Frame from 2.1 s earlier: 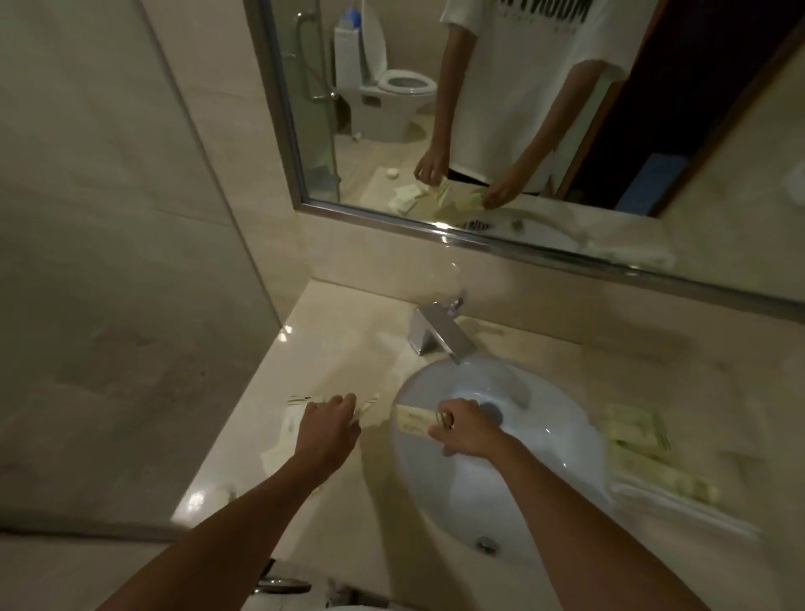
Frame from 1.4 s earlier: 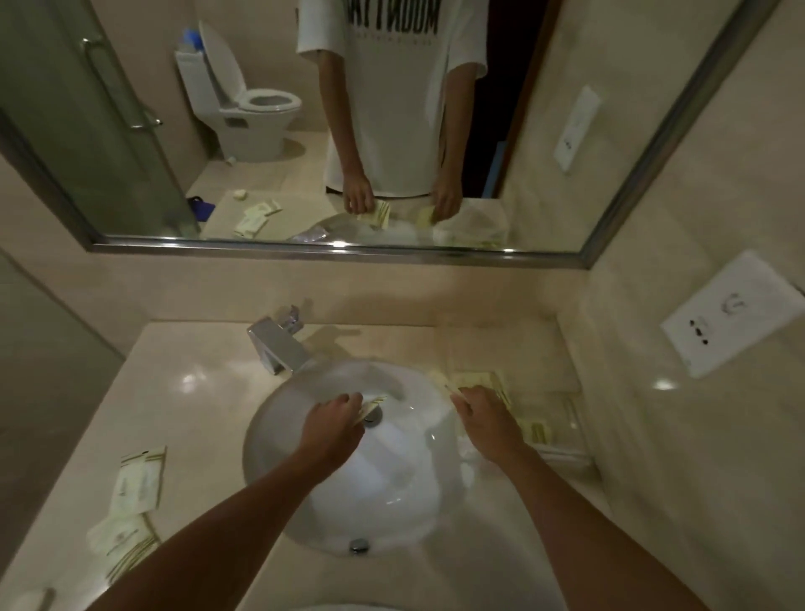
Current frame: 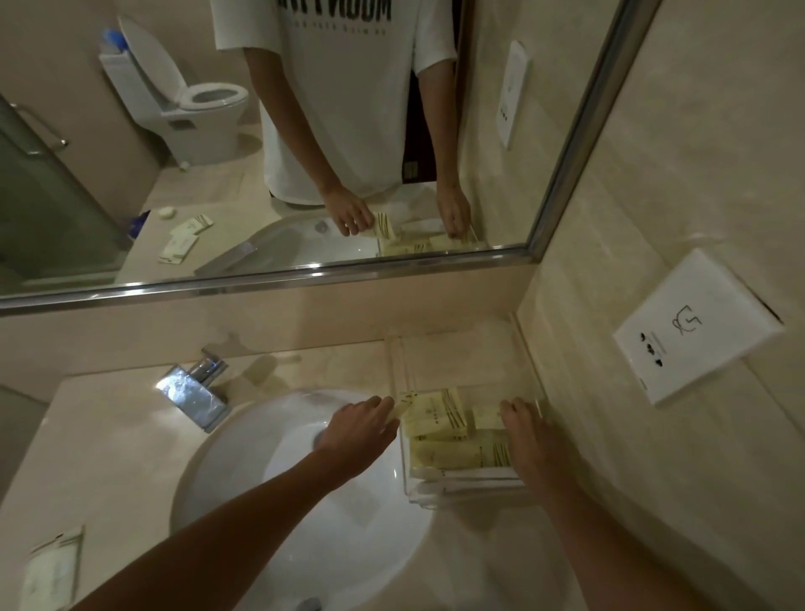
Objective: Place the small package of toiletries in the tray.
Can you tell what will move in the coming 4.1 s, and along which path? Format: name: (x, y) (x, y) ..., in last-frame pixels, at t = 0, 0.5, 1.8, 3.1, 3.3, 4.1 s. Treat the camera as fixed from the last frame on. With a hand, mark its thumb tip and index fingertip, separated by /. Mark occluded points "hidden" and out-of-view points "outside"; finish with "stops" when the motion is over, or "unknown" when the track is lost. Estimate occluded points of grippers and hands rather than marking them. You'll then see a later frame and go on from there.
small cream toiletry packet: (399, 407) (411, 406) (505, 413) stops
left hand: (397, 415)/(389, 411) (412, 414)/(404, 407) (481, 436)/(490, 428) (217, 506)/(212, 509) (157, 542)/(154, 543) (51, 595)/(8, 592)
right hand: (521, 460)/(506, 427) (522, 449)/(507, 438) (554, 463)/(550, 462) (344, 454)/(338, 453) (290, 472)/(286, 473) (92, 585)/(92, 589)

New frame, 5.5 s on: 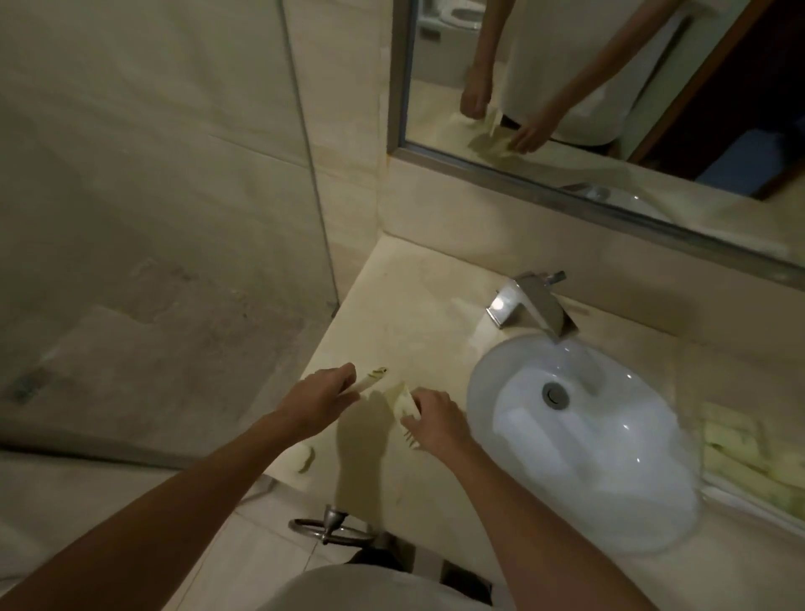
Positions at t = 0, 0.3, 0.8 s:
small cream toiletry packet: (367, 380) (456, 373) (634, 388)
small cream toiletry packet: (407, 413) (509, 400) (709, 453)
left hand: (358, 391)/(343, 388) (447, 384)/(442, 370) (619, 395)/(618, 370)
right hand: (403, 416)/(412, 410) (510, 393)/(518, 398) (704, 452)/(729, 482)

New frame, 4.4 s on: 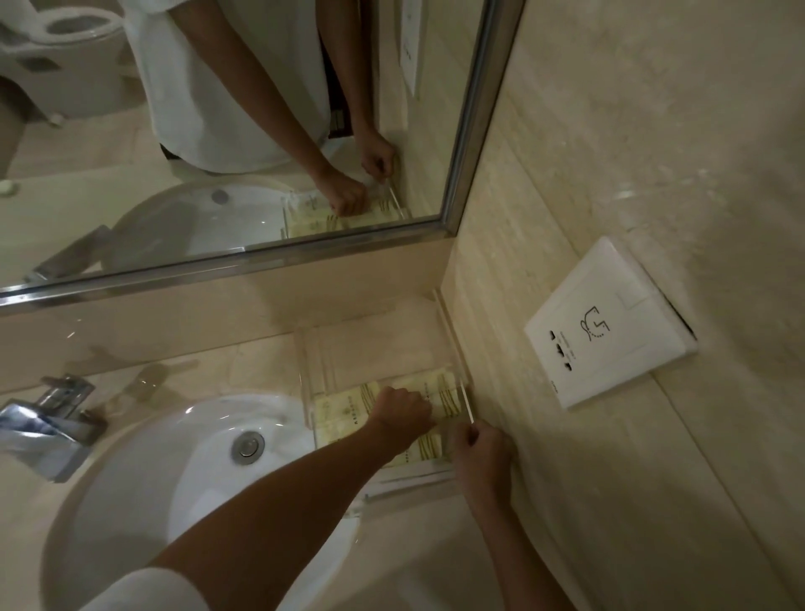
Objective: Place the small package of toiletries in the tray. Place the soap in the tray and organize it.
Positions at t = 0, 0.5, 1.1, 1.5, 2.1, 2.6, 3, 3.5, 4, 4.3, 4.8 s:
small round soap: hidden hidden outside outside outside outside (207, 549) hidden hidden hidden (452, 438)
left hand: (432, 411)/(416, 407) (310, 427)/(306, 425) outside outside outside outside (226, 547)/(233, 509) (385, 484)/(402, 455) (436, 460)/(461, 444) (429, 459)/(450, 440) (395, 453)/(397, 447)
right hand: (464, 426)/(457, 447) (395, 418)/(392, 419) (89, 594)/(89, 565) outside outside outside/(101, 606) (307, 549)/(313, 536) (465, 504)/(457, 497) (480, 460)/(480, 461) (483, 460)/(481, 462) (464, 469)/(460, 452)

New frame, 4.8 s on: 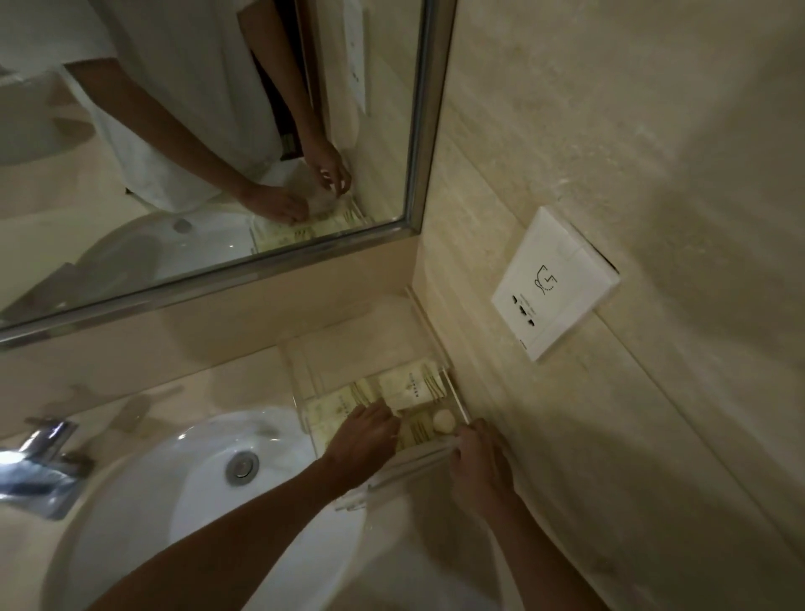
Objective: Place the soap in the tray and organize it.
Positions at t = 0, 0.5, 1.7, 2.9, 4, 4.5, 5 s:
clear plastic toiletry tray: (387, 426) (387, 426) (389, 429) (385, 424) (389, 424) (384, 411) (379, 400)
left hand: (391, 442)/(392, 436) (370, 472)/(364, 464) (359, 507)/(360, 455) (383, 474)/(365, 426) (372, 510)/(357, 442) (362, 497)/(349, 430) (357, 492)/(346, 426)
right hand: (457, 445)/(451, 431) (441, 468)/(434, 436) (448, 464)/(438, 435) (402, 434)/(409, 394) (426, 482)/(421, 414) (419, 467)/(416, 398) (408, 454)/(405, 395)

